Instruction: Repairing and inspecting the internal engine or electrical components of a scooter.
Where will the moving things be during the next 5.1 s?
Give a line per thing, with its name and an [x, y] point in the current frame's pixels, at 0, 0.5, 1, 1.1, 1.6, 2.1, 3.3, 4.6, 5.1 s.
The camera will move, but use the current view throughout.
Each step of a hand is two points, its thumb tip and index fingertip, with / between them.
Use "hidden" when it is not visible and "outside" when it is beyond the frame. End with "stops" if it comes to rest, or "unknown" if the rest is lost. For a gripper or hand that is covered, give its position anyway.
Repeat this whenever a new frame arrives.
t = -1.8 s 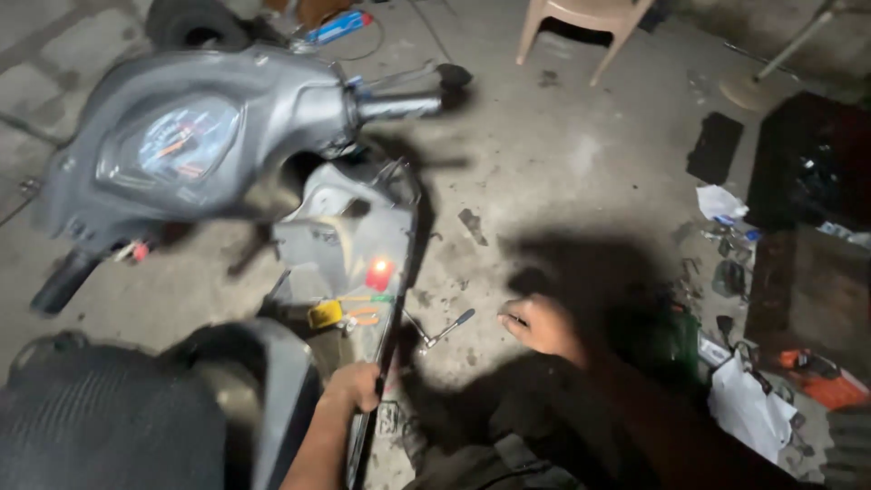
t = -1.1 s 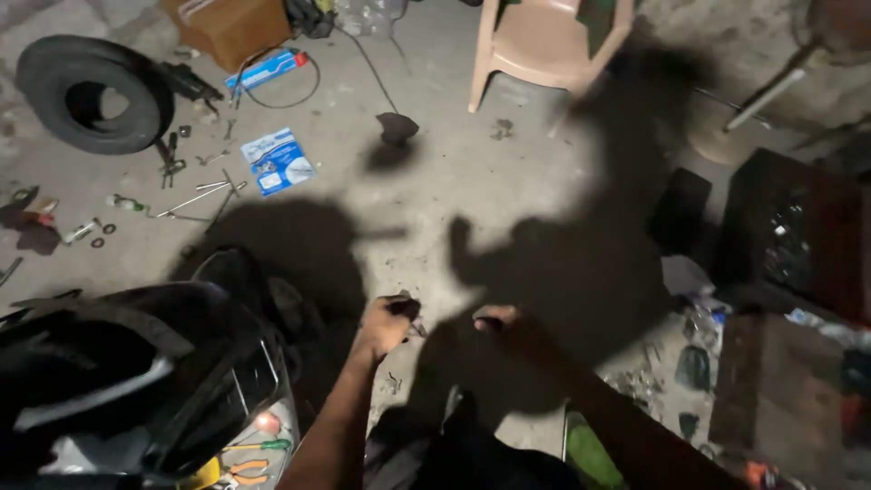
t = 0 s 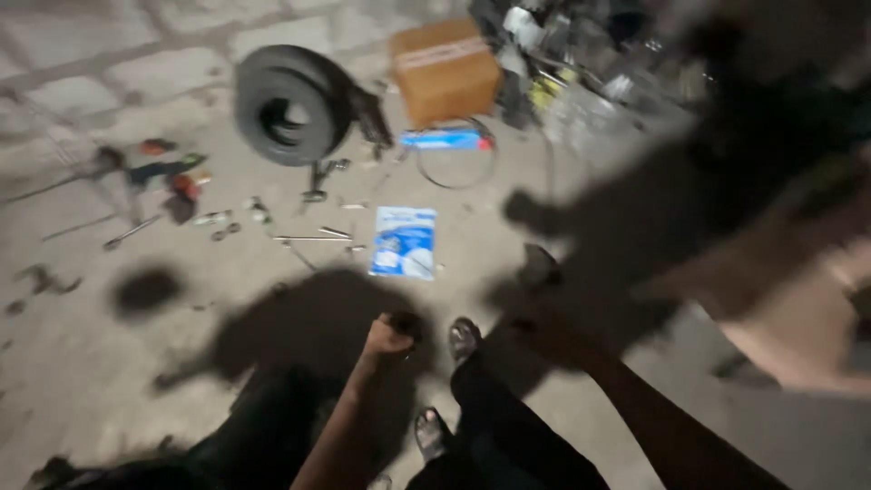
small dark metal engine part: [404, 324] [296, 281] [255, 320] [239, 324] [80, 352] outside hidden hidden hidden
small dark bolt: [524, 325] [445, 198] [281, 209] [258, 212] [74, 199] outside hidden hidden hidden
left hand: [416, 333]/[419, 324] [313, 281]/[314, 282] [264, 309]/[253, 319] [244, 309]/[236, 315] [111, 351]/[102, 358] outside outside outside outside
right hand: [510, 335]/[507, 325] [437, 208]/[442, 211] [278, 222]/[281, 221] [249, 222]/[253, 221] [71, 215]/[86, 214] outside outside unknown

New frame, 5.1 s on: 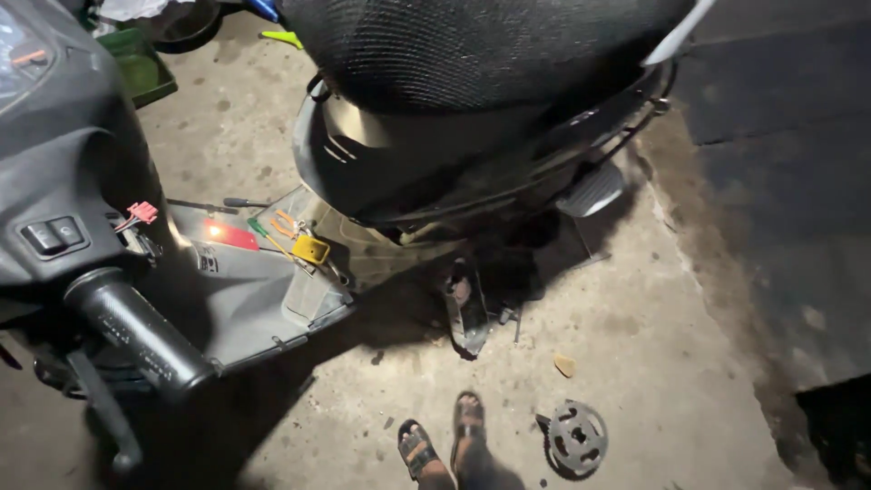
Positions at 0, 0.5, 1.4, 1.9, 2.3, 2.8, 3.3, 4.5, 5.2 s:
left hand: [442, 330]/[469, 292] [411, 372]/[409, 363] [404, 254]/[394, 226] [408, 253]/[400, 228] [406, 254]/[399, 226] [408, 257]/[401, 228] [406, 233]/[413, 226] [407, 252]/[403, 232] [409, 256]/[406, 230]

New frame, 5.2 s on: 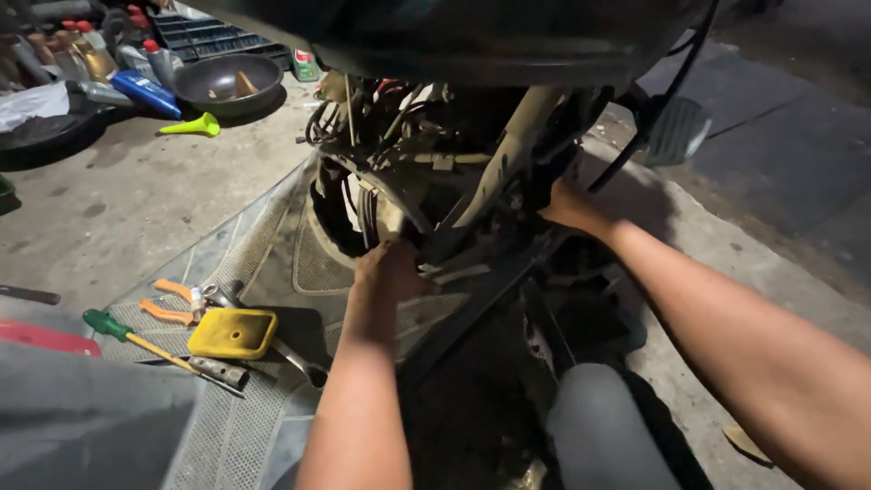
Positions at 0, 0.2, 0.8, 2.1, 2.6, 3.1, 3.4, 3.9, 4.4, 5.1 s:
left hand: [434, 298]/[413, 254] [441, 281]/[422, 255] [428, 209]/[396, 235] [396, 151]/[407, 118] [396, 162]/[383, 144] [395, 153]/[385, 137] [398, 155]/[388, 141] [397, 149]/[387, 125] [417, 173]/[395, 143] [348, 266]/[334, 242]
right hand: [527, 214]/[543, 181] [527, 216]/[544, 171] [526, 210]/[522, 191] [494, 110]/[460, 102] [457, 55]/[460, 44] [466, 54]/[459, 29] [460, 70]/[452, 32] [456, 105]/[456, 66] [550, 239]/[530, 214] [648, 371]/[636, 349]

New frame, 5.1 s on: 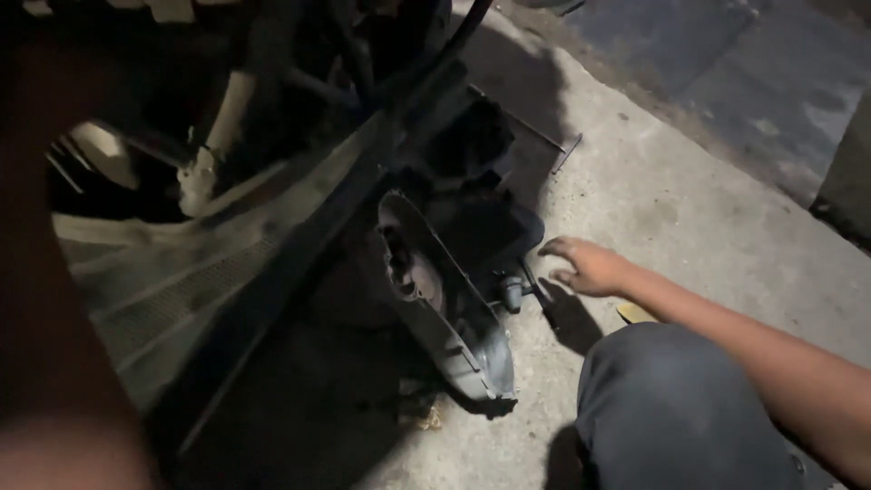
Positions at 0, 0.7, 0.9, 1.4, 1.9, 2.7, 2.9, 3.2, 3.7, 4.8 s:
left hand: [134, 227]/[101, 193] [140, 107]/[94, 60] [128, 66]/[62, 5] [87, 21]/outside outside outside outside outside [118, 10]/outside [49, 118]/[57, 117]
right hand: [554, 274]/[541, 253] [533, 237]/[522, 208] [519, 182]/[505, 153] outside outside outside outside outside outside outside

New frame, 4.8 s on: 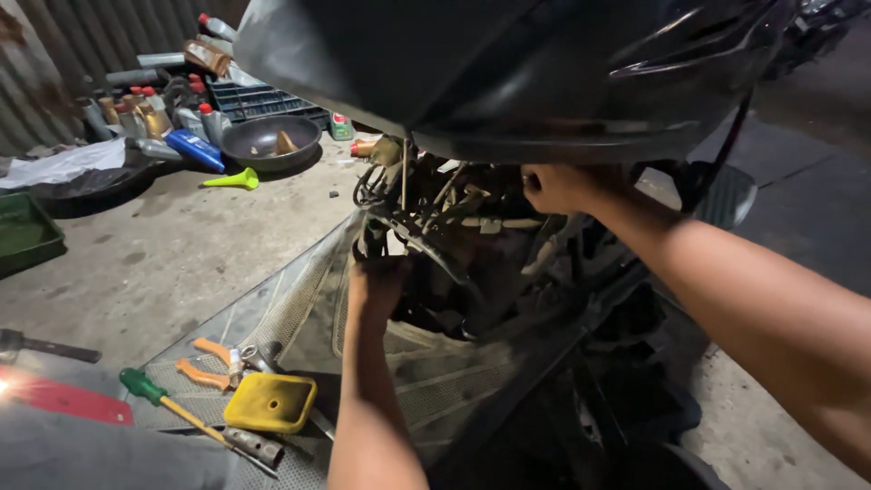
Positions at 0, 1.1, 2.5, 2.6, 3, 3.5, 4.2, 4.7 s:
left hand: [406, 263]/[405, 262] [416, 274]/[408, 261] [423, 268]/[422, 271] [424, 270]/[423, 272] [419, 261]/[412, 265] [424, 263]/[424, 268] [422, 272]/[413, 263] [426, 243]/[403, 251]
right hand: [532, 188]/[533, 179] [498, 245]/[453, 212] [492, 241]/[450, 222] [480, 234]/[446, 220] [491, 250]/[450, 223] [478, 247]/[445, 223] [467, 224]/[442, 220] [494, 213]/[486, 211]

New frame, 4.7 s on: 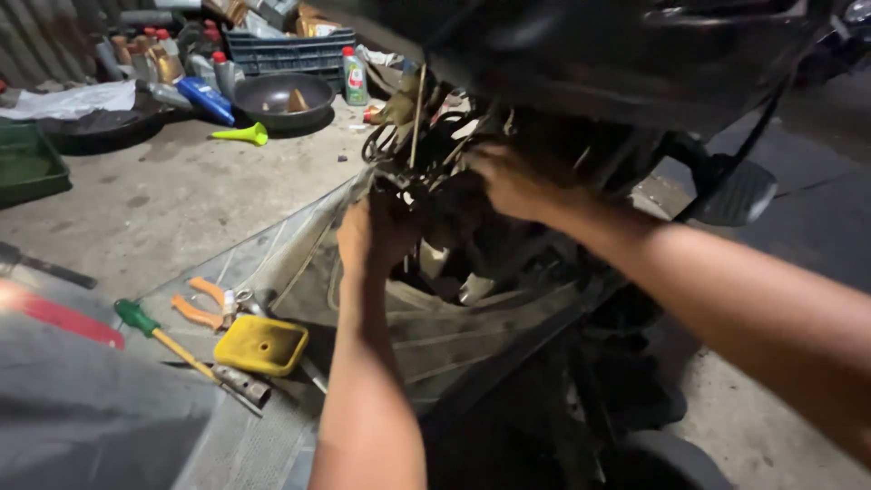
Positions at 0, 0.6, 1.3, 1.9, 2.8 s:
left hand: [417, 200]/[394, 206] [494, 207]/[495, 179] [485, 204]/[484, 190] [472, 180]/[475, 172] [466, 173]/[477, 159]
right hand: [489, 179]/[481, 176] [578, 143]/[573, 123] [558, 129]/[564, 125] [577, 160]/[563, 140] [578, 111]/[560, 98]

